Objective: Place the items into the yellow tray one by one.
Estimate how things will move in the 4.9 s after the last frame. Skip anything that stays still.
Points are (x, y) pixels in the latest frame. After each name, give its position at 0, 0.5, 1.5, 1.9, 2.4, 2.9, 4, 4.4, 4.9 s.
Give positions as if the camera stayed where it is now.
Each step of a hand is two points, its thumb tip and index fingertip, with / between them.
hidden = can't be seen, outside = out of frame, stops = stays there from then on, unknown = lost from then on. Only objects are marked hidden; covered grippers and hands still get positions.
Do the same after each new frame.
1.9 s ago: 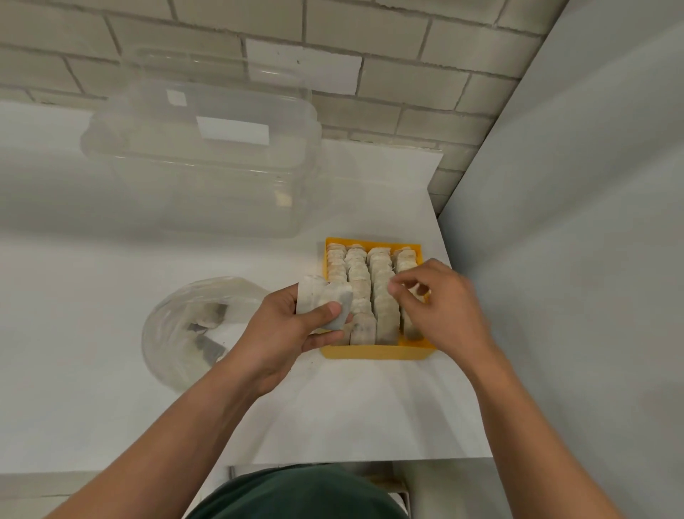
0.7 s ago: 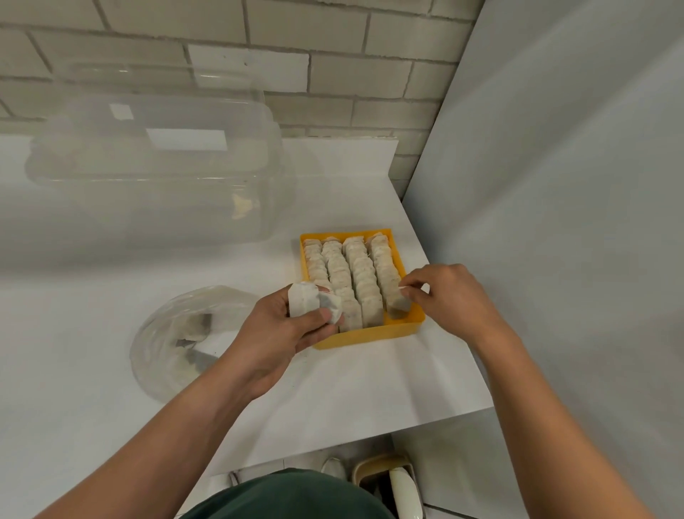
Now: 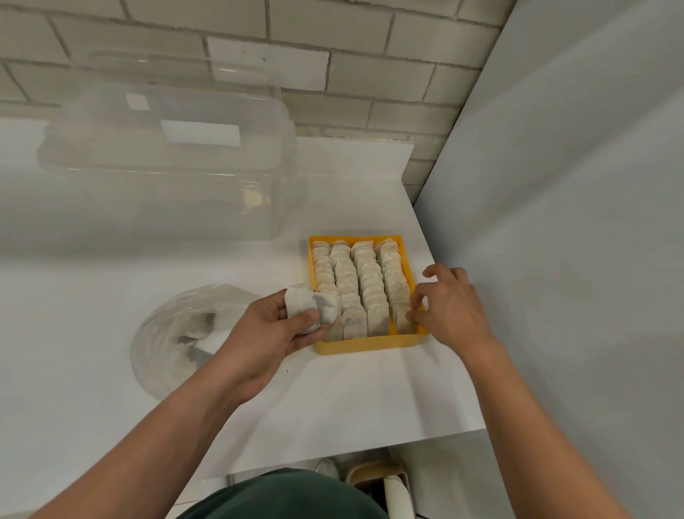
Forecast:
white tea bag: (326, 307) (328, 302) (328, 309) (333, 286) (328, 297) (395, 295) hidden hidden hidden
white tea bag: (299, 302) (304, 297) (303, 295) (293, 286) (302, 289) (297, 292) (323, 312) (368, 292) (385, 323)
left hand: (316, 314)/(323, 299) (317, 311)/(326, 296) (310, 306)/(322, 292) (307, 296)/(317, 280) (316, 301)/(324, 292) (308, 313)/(315, 288) (323, 325)/(327, 294) (333, 330)/(337, 307) (323, 342)/(330, 347)
right hand: (409, 312)/(413, 307) (400, 323)/(405, 314) (332, 306)/(331, 287) (340, 292)/(338, 286) (347, 291)/(343, 285) (411, 284)/(404, 282) (350, 299)/(343, 277) (383, 281)/(375, 276) (394, 313)/(387, 309)

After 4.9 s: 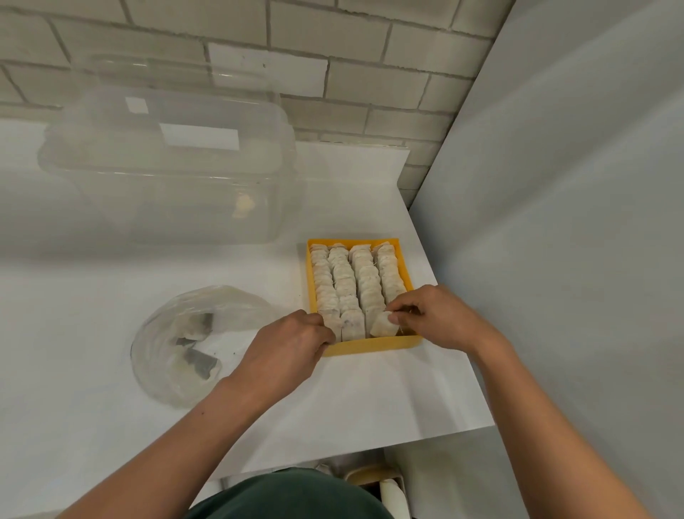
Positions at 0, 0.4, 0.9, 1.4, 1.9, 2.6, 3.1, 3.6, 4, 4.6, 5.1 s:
clear plastic bag: (200, 345) (200, 345) (200, 345) (200, 329) (193, 333) (191, 328) (185, 322) stops
white tea bag: hidden hidden hidden hidden hidden hidden (157, 309) (179, 299) (213, 305) (291, 280) (326, 289)
white tea bag: hidden hidden hidden hidden hidden hidden hidden hidden hidden (301, 301) (331, 311)
white tea bag: hidden hidden hidden hidden hidden hidden hidden hidden hidden (267, 298) (302, 301)
left hand: (322, 344)/(329, 348) (322, 337)/(336, 341) (267, 334)/(274, 320) (169, 357)/(176, 305) (166, 348)/(179, 297) (158, 335)/(170, 298) (152, 332)/(190, 275) (207, 313)/(225, 304) (249, 320)/(257, 306) (297, 294)/(307, 294) (333, 307)/(340, 302)
right hand: (392, 314)/(385, 310) (383, 318)/(379, 312) (349, 308)/(350, 303) (207, 354)/(206, 361) (190, 357)/(191, 307) (204, 323)/(199, 314) (189, 305)/(175, 303) (200, 301)/(203, 282) (234, 297)/(233, 290) (317, 264)/(311, 264) (342, 278)/(335, 275)

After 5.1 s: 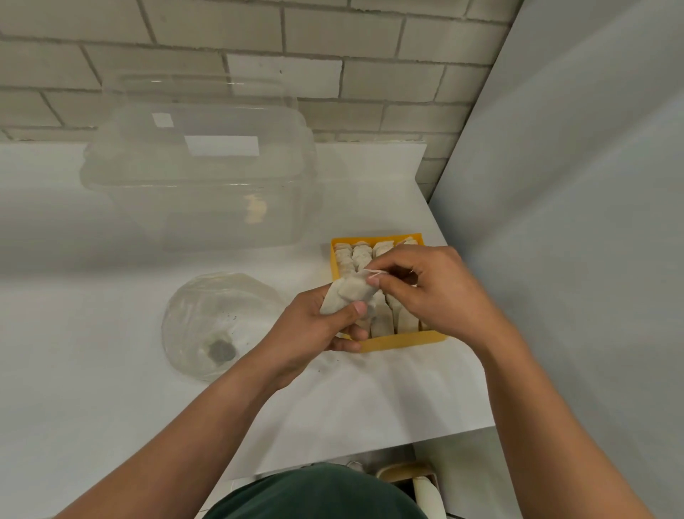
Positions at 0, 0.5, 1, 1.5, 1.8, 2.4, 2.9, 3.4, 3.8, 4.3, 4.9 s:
white tea bag: (357, 287) (430, 315) (432, 316) (428, 317) (429, 316) (429, 316) (429, 316) hidden hidden hidden hidden
white tea bag: (362, 308) (354, 293) (348, 289) (346, 286) (352, 291) (364, 302) (401, 284) (406, 318) stops
white tea bag: (333, 300) (328, 296) (320, 295) (318, 295) (321, 296) (334, 301) (328, 312) (332, 297) (333, 295) (356, 302) (430, 297)
left hand: (364, 304)/(370, 298) (353, 305)/(356, 296) (346, 303)/(349, 293) (345, 305)/(346, 291) (350, 307)/(350, 294) (358, 313)/(363, 302) (336, 331)/(347, 294) (339, 313)/(351, 298) (342, 305)/(352, 293) (363, 309)/(378, 302) (370, 339)/(378, 325)
right hand: (372, 275)/(365, 272) (436, 300)/(430, 298) (435, 305)/(430, 302) (428, 311)/(424, 298) (403, 277)/(402, 281) (361, 277)/(357, 273) (419, 271)/(408, 269) (416, 308)/(406, 308) (408, 305)/(407, 293) (365, 291)/(358, 284) (439, 284)/(430, 282)

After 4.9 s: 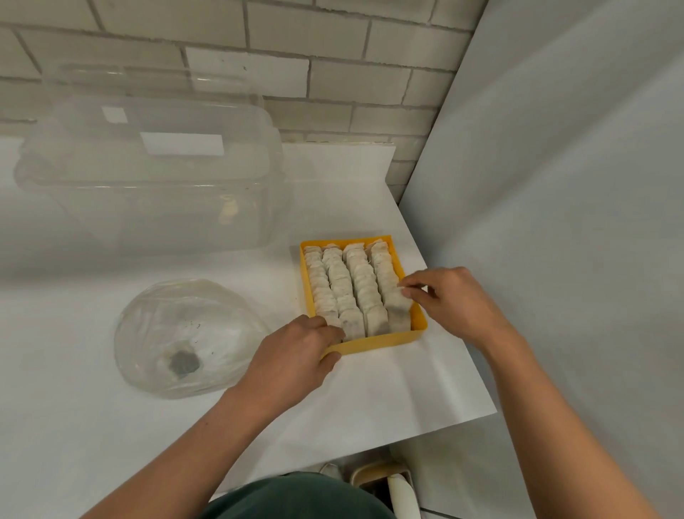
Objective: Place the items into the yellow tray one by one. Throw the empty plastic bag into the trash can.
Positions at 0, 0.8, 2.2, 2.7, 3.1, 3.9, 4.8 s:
clear plastic bag: (188, 338) (188, 338) (200, 339) (224, 348) (223, 345) (222, 338) (222, 338)
white tea bag: (399, 300) (390, 317) stops
white tea bag: (184, 362) (184, 362) (184, 362) (186, 373) (201, 359) (212, 323) (183, 264)
left hand: (340, 344)/(348, 329) (332, 335)/(342, 336) (172, 387)/(153, 356) (185, 394)/(166, 329) (186, 407)/(177, 345) (167, 355)/(162, 315) (176, 278)/(181, 271)
right hand: (407, 286)/(399, 284) (390, 327)/(396, 321) (199, 363)/(199, 372) (187, 372)/(173, 347) (212, 340)/(205, 341) (234, 311)/(224, 304) (191, 280)/(192, 274)

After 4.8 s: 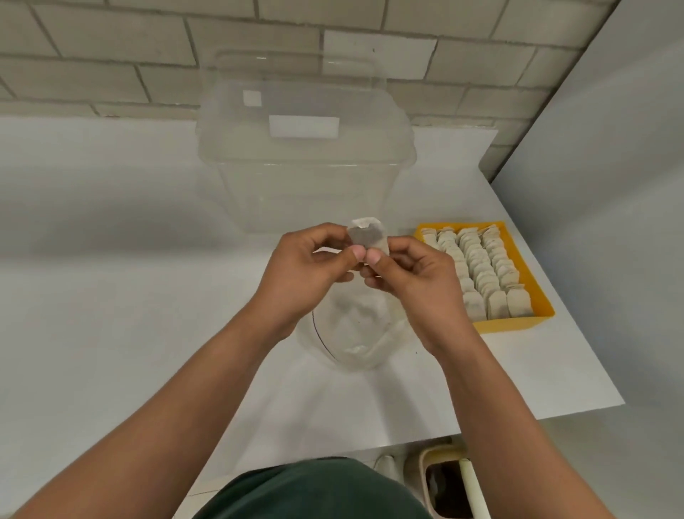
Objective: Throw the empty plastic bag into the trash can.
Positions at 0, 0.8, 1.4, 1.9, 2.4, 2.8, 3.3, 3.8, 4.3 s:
yellow tray: (482, 277) (482, 277) (482, 277) (482, 277) (486, 277) (483, 273) (456, 213) (441, 183) (449, 179)
white tea bag: (368, 237) (462, 283) (533, 302) (526, 301) (524, 298) (524, 298) hidden hidden hidden
left hand: (361, 250)/(363, 243) (446, 298)/(444, 283) (488, 319)/(451, 273) (475, 316)/(447, 274) (474, 316)/(447, 273) (467, 307)/(442, 256) (445, 235)/(429, 212) (428, 201)/(413, 185) (453, 216)/(431, 181)
right hand: (373, 252)/(370, 247) (477, 272)/(468, 266) (546, 295)/(534, 293) (531, 297)/(525, 282) (533, 297)/(527, 272) (520, 315)/(531, 267) (485, 241)/(499, 209) (466, 207)/(483, 180) (466, 211)/(500, 182)

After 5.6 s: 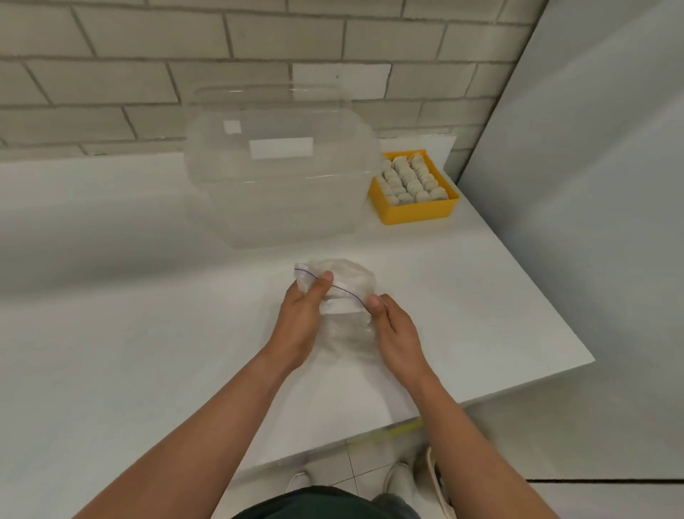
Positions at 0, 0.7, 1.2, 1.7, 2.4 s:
clear plastic bag: (339, 305) (372, 331) (446, 383) (525, 425) (472, 483)
left hand: (332, 276)/(342, 279) (378, 305)/(379, 304) (457, 345)/(459, 351) (561, 413)/(568, 399) (454, 470)/(454, 441)
right hand: (373, 295)/(370, 322) (390, 298)/(384, 290) (537, 338)/(501, 330) (542, 456)/(566, 411) (475, 502)/(488, 491)

